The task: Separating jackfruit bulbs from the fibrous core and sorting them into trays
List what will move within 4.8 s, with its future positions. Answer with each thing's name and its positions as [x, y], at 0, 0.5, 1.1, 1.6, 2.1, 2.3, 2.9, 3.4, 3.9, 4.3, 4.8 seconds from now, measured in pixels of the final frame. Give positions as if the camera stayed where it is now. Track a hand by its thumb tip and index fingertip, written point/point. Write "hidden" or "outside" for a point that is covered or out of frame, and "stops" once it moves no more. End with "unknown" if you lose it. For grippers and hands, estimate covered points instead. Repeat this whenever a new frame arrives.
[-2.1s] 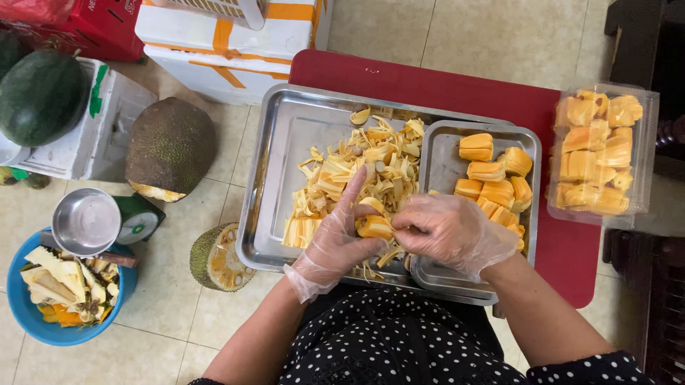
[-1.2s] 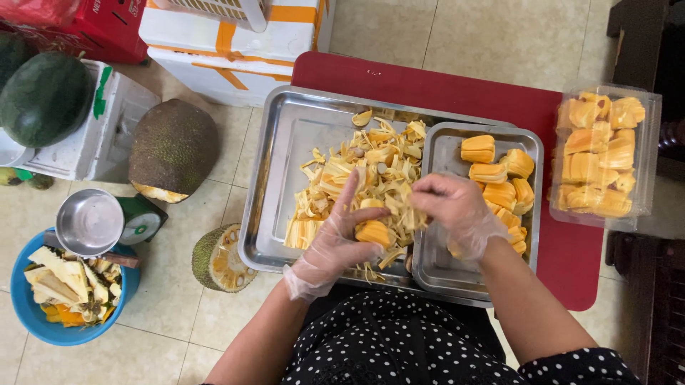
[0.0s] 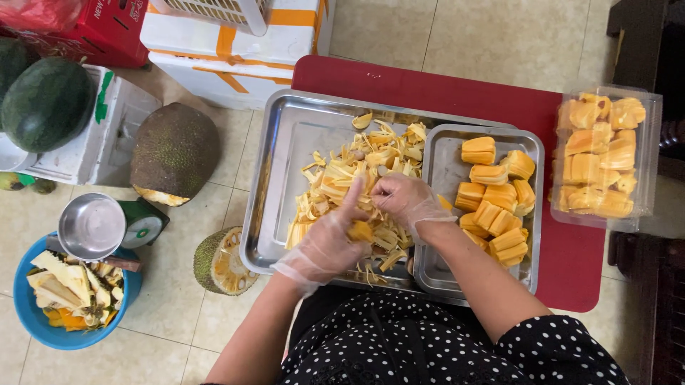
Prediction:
yellow jackfruit bulb: [361, 230] [348, 196] [346, 191] [340, 188] [335, 182] [349, 180] [351, 175] [363, 177] [455, 170] [498, 189] [443, 184]
left hand: [361, 242]/[358, 172] [356, 201]/[322, 164] [355, 197]/[317, 162] [346, 190]/[319, 162] [339, 188]/[313, 152] [355, 185]/[330, 149] [352, 175]/[331, 147] [351, 174]/[341, 150] [330, 158]/[342, 149] [336, 170]/[342, 155] [336, 169]/[336, 179]
right hand: [371, 199]/[376, 196] [368, 212]/[358, 185] [390, 231]/[372, 193] [427, 210]/[411, 182] [378, 218]/[367, 178] [380, 223]/[366, 184] [425, 230]/[421, 184] [359, 199]/[357, 133] [461, 188]/[462, 118] [506, 207]/[507, 145] [463, 194]/[466, 160]

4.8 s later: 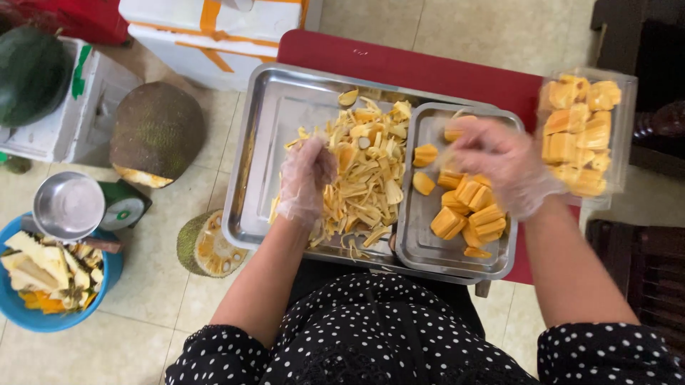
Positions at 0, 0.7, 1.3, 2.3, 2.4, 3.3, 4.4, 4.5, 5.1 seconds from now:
yellow jackfruit bulb: hidden [354, 221] [367, 194] [351, 171] [351, 170] [361, 179] [368, 178] [367, 178] [370, 184]
left hand: [320, 140]/[321, 150] [319, 146]/[320, 141] [357, 204]/[364, 166] [360, 182]/[361, 172] [356, 181]/[354, 176] [361, 190]/[360, 184] [369, 185]/[367, 184] [370, 182]/[368, 183] [368, 188]/[365, 186]
right hand: [444, 161]/[447, 128] [355, 225]/[359, 228] [377, 184]/[401, 205] [351, 182]/[359, 157] [356, 182]/[356, 158] [366, 186]/[368, 179] [373, 183]/[374, 169] [371, 182]/[375, 163] [372, 171]/[368, 170]

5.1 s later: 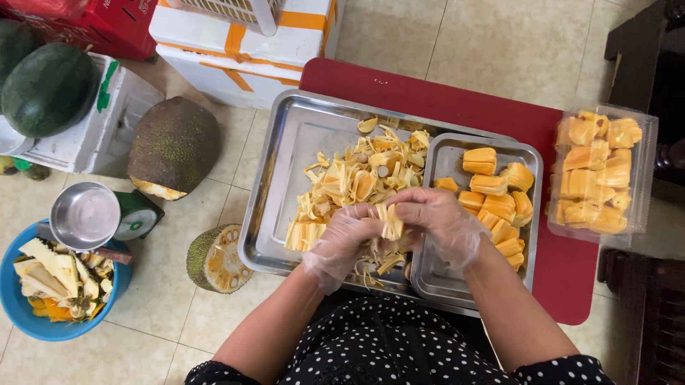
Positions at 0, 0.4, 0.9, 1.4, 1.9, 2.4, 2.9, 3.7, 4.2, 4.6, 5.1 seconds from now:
yellow jackfruit bulb: [391, 221] [391, 221] [385, 213] [379, 214] [377, 221] [382, 219] [383, 217] [368, 218] [363, 206] [369, 214] [374, 215]
left hand: [390, 226]/[386, 223] [398, 233]/[396, 226] [384, 229]/[385, 208] [383, 235]/[384, 218] [374, 241]/[380, 227] [374, 241]/[378, 234] [377, 229]/[376, 213] [368, 213]/[374, 211] [361, 201]/[371, 193] [369, 207]/[377, 202] [368, 209]/[378, 200]
right hand: [394, 209]/[389, 206] [380, 205]/[389, 212] [402, 210]/[392, 193] [391, 218]/[389, 199] [392, 228]/[390, 221] [392, 216]/[395, 225] [395, 210]/[395, 207] [394, 197]/[385, 193] [376, 217]/[379, 207] [375, 212]/[377, 206] [386, 207]/[382, 209]

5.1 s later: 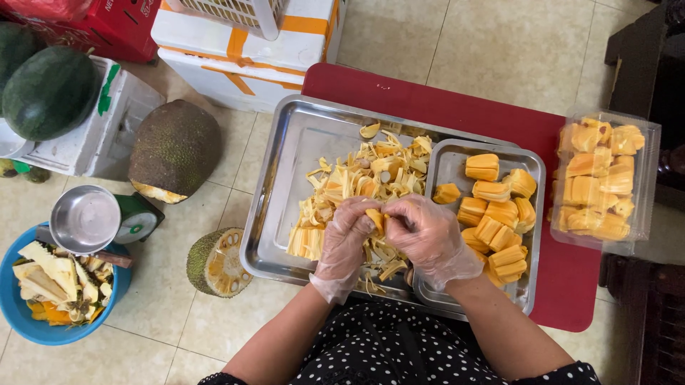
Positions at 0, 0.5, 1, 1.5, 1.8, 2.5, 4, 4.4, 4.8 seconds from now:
yellow jackfruit bulb: [376, 219] [387, 203] [381, 191] [368, 192] [367, 198] [362, 202] [414, 221] [448, 209] [448, 209]
left hand: [369, 213]/[380, 204] [376, 201]/[371, 188] [380, 194]/[377, 186] [379, 207]/[369, 174] [376, 215]/[368, 180] [364, 219]/[352, 164] [382, 233]/[366, 186] [360, 206]/[350, 186] [322, 186]/[324, 172]
right hand: [387, 212]/[384, 214] [419, 193]/[418, 185] [406, 192]/[406, 189] [415, 188]/[401, 173] [390, 199]/[386, 190] [366, 235]/[367, 224] [407, 226]/[411, 222] [488, 214]/[483, 190] [412, 228]/[406, 217]

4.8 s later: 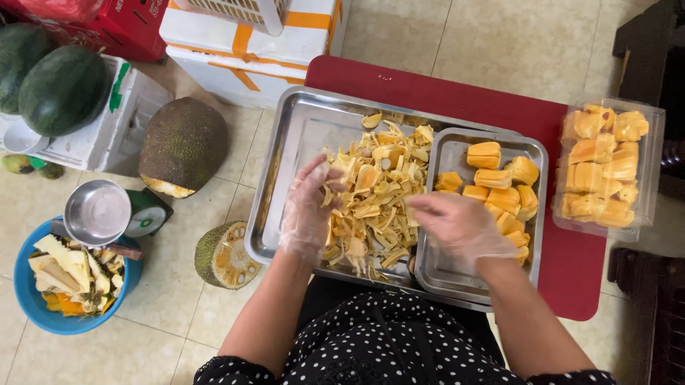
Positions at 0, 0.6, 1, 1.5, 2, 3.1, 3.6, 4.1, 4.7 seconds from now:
yellow jackfruit bulb: [320, 229] [320, 228] [372, 195] [372, 224] [371, 206] [383, 202] [379, 201] [376, 196] [384, 205]
left hand: [324, 167]/[327, 155] [322, 188]/[317, 172] [373, 222]/[356, 193] [371, 223]/[384, 205] [367, 208]/[363, 192] [385, 206]/[389, 187] [393, 206]/[385, 181] [376, 192]/[370, 178] [384, 192]/[379, 183]
right hand: [413, 210]/[407, 199] [372, 200]/[378, 205] [384, 199]/[388, 190] [395, 187]/[396, 187] [382, 219]/[382, 196] [396, 211]/[398, 197] [420, 201]/[415, 186] [387, 203]/[392, 196] [410, 191]/[411, 194]

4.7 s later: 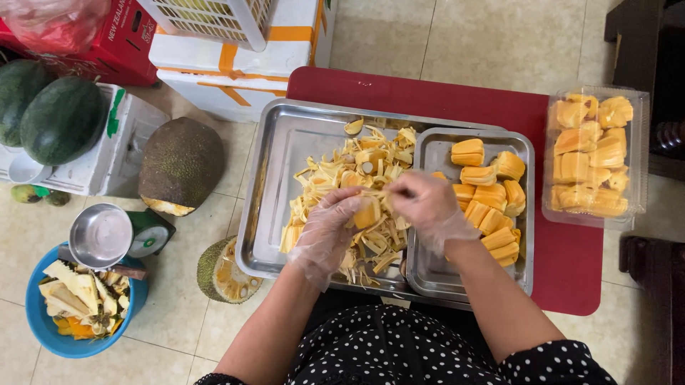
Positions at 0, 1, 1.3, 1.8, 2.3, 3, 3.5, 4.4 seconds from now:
yellow jackfruit bulb: [366, 212] [359, 198] [357, 200] [362, 205] [355, 205] [360, 209] [363, 210] [346, 211]
left hand: [360, 199]/[357, 190] [354, 192]/[348, 181] [356, 193]/[349, 183] [357, 191]/[355, 186] [349, 193]/[352, 192] [364, 191]/[360, 193] [367, 198]/[364, 193] [343, 202]/[349, 186]
right hand: [388, 195]/[390, 198] [368, 205]/[373, 202] [373, 201]/[376, 203] [377, 197]/[383, 209] [379, 195]/[370, 194] [374, 212]/[375, 213] [381, 212]/[386, 219] [408, 187]/[410, 185]

